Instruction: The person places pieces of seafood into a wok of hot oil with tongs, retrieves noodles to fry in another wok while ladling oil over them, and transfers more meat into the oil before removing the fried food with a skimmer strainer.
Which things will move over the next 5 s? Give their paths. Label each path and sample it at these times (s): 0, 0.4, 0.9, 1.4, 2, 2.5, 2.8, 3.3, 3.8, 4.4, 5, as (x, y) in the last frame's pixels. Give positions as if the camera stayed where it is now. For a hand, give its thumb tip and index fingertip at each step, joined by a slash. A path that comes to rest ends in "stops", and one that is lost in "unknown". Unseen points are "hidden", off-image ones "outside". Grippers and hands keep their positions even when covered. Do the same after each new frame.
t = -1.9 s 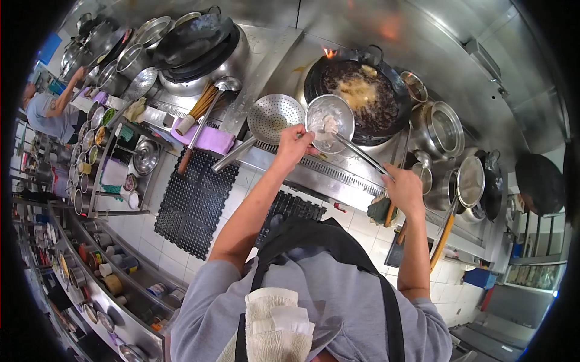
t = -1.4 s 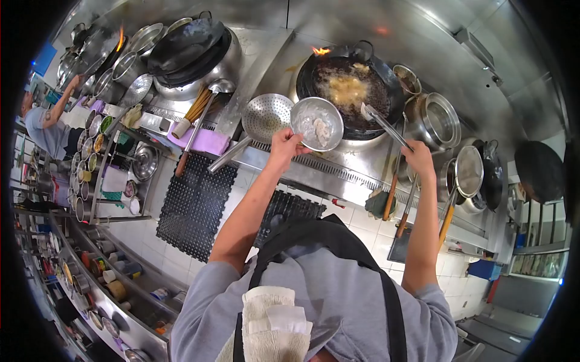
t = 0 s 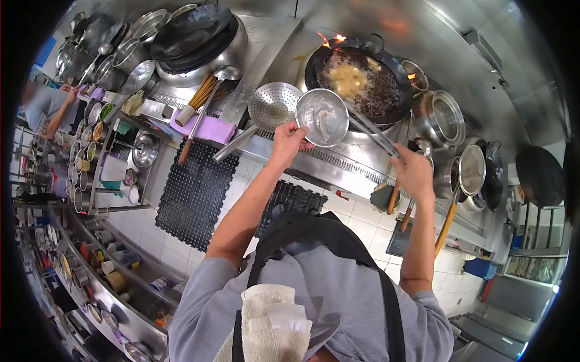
steel bowl with batter residue: (322, 118) (325, 115) (306, 120) (286, 153) (262, 223) (203, 264) (146, 296) (129, 332) (129, 332) (129, 332) hidden
metal tongs: (375, 135) (355, 149) (366, 139) (396, 124) (439, 175) hidden hidden hidden hidden hidden hidden
steel bowl of raw seafood: hidden hidden hidden hidden hidden (110, 321) (110, 321) (110, 321) (110, 321) (108, 317) (137, 258)
left hand: (307, 128)/(306, 133) (310, 128)/(305, 136) (292, 132)/(290, 139) (271, 170)/(274, 168) (256, 247)/(258, 247) (203, 287)/(205, 285) (155, 316)/(155, 315) (140, 330)/(140, 330) (114, 315)/(115, 313) (112, 312)/(112, 310) (144, 270)/(145, 265)
right hand: (396, 161)/(398, 148) (380, 171)/(382, 158) (389, 168)/(391, 154) (406, 148)/(413, 141) (447, 186)/(452, 184) (395, 184)/(399, 180) (292, 260)/(294, 260) (273, 260)/(275, 261) (234, 260)/(237, 260) (202, 271)/(205, 268) (274, 281)/(275, 282)

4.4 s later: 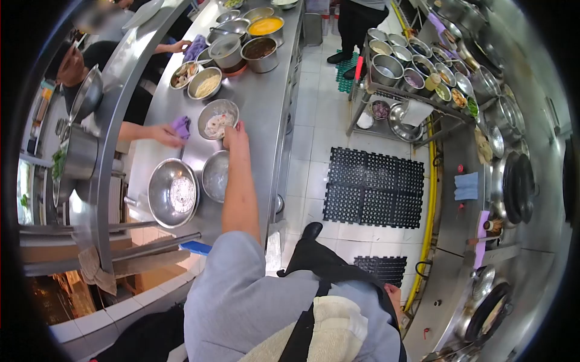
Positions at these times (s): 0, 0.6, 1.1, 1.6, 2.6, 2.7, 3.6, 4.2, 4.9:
steel bowl of raw seafood: (218, 119) (414, 236) (479, 290) (487, 264) stops
mesh skimmer with metal handle: (465, 361) (465, 361) (465, 361) (465, 361) (484, 356) (496, 333) (496, 315) (491, 317) (491, 317)
steel ladle with wooden handle: (488, 238) (488, 238) (488, 238) (488, 238) (488, 238) (488, 238) (488, 238) (488, 238) (507, 238)
left hand: (229, 124)/(229, 122) (392, 239)/(393, 236) (467, 284)/(466, 284) (480, 260)/(478, 259) (357, 298)/(356, 298) (361, 302)/(360, 301) (383, 277)/(382, 278) (365, 274)/(364, 273) (412, 163)/(411, 166)
right hand: (385, 286)/(385, 284) (370, 328)/(366, 328) (361, 349)/(358, 348) (375, 352)/(372, 350) outside outside (477, 349)/(481, 346) (473, 299)/(476, 297) (499, 231)/(496, 233)

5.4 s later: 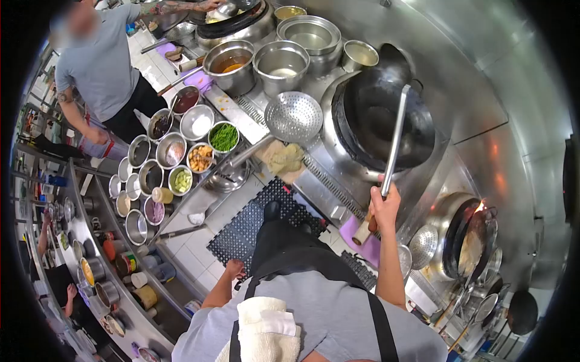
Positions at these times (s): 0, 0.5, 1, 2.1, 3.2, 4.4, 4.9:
steel ladle with wooden handle: (397, 131) (323, 51) (352, 57) (381, 154) (380, 129) (444, 193) (428, 177)
steel noodle bowl: hidden hidden hidden (111, 329) (108, 318) (397, 117) (403, 71)
bunch of yellow noodles: hidden hidden hidden (112, 329) (124, 312) (382, 127) (381, 120)
left hand: (242, 261)/(244, 264) (239, 194)/(240, 196) (221, 226)/(222, 230) (134, 312)/(134, 312) (127, 329)/(128, 329) (368, 120)/(366, 119) (381, 75)/(382, 72)
right hand: (375, 188)/(378, 180) (313, 65)/(316, 69) (354, 58)/(338, 54) (350, 192)/(350, 203) (342, 164)/(344, 177) (418, 232)/(424, 223) (402, 217)/(416, 207)

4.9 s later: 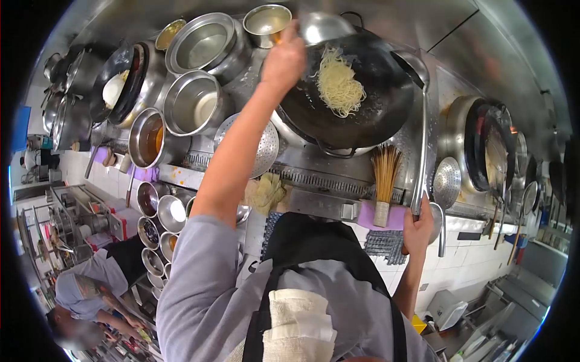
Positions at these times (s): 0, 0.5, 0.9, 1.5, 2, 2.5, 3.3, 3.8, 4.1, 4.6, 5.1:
steel ladle with wooden handle: (423, 136) (383, 147) (195, 179) (137, 184) (216, 134) (251, 80) (262, 76) (379, 152) (377, 175) (283, 225) (225, 275)
steel noodle bowl: (324, 30) (212, 180) (220, 246) (188, 240) (194, 208) (193, 202) (189, 265) (235, 303) (226, 332) outside outside
left hand: (299, 50)/(297, 46) (208, 218)/(212, 214) (221, 274)/(223, 267) (193, 265)/(195, 261) (189, 237)/(192, 232) (187, 230)/(189, 225) (196, 289)/(198, 284) (244, 330)/(244, 326) (241, 351)/(240, 349) outside outside
right hand: (411, 210)/(423, 189) (394, 200)/(399, 178) (270, 199)/(256, 180) (172, 172)/(173, 169) (292, 202)/(272, 182) (290, 146)/(289, 121) (308, 83)/(283, 88) (387, 186)/(383, 174) (384, 201)/(383, 199) (290, 227)/(294, 236) (237, 273)/(234, 272)

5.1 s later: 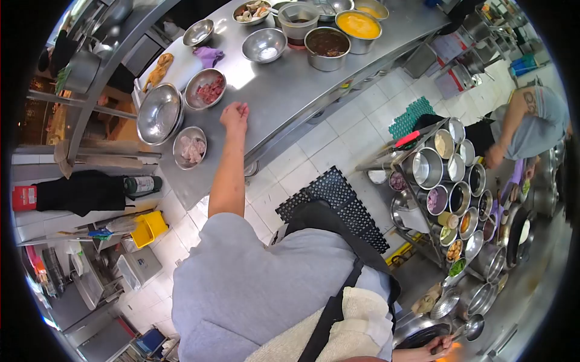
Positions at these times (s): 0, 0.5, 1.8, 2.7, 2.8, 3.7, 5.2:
steel ladle with wooden handle: (458, 336) (423, 357) outside (361, 355) (356, 353) (364, 351) (364, 351)
left hand: (237, 102)/(235, 102) (318, 122)/(318, 121) (332, 234)/(332, 233) (393, 250)/(393, 251) (396, 265)/(395, 266) (278, 353)/(279, 350) outside
right hand: (450, 329)/(450, 325) (423, 361)/(429, 355) outside (354, 347)/(351, 353) (351, 346)/(349, 352) (238, 315)/(237, 312) (204, 343)/(205, 341)

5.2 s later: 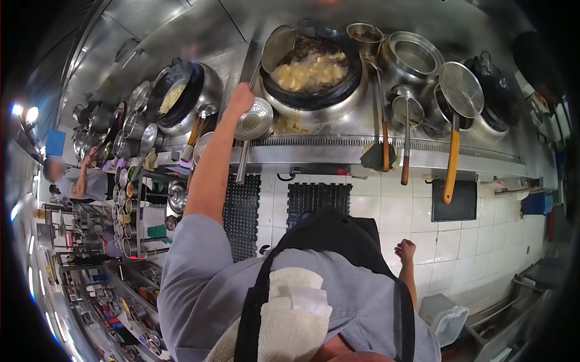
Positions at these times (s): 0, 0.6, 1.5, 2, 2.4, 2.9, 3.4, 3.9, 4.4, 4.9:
metal tongs: hidden hidden (415, 119) (415, 119) (415, 119) (416, 128) (323, 67) (324, 64) (314, 79) (311, 62)
mesh skimmer with metal handle: (275, 51) (309, 72) (303, 65) (304, 73) (318, 56) (299, 57) (306, 58) (303, 64) (299, 63) (290, 54)
batch of fried seafood pieces: (310, 71) (321, 70) (311, 61) (312, 70) (318, 53) (300, 54) (308, 55) (305, 62) stops
left hand: (246, 89)/(247, 88) (268, 102)/(272, 103) (270, 109)/(275, 106) (276, 101)/(279, 102) (293, 89)/(296, 86) (262, 111)/(267, 106) (266, 118)/(270, 111) (269, 118)/(273, 111) (267, 115)/(270, 108) (251, 118)/(255, 107)
right hand: (402, 240)/(401, 239) (380, 259)/(379, 257) (427, 130)/(430, 124) (426, 129)/(425, 127) (422, 124)/(423, 119) (429, 147)/(433, 143) (341, 80)/(343, 72) (346, 77)/(349, 72) (338, 88)/(338, 84) (329, 73)/(334, 71)

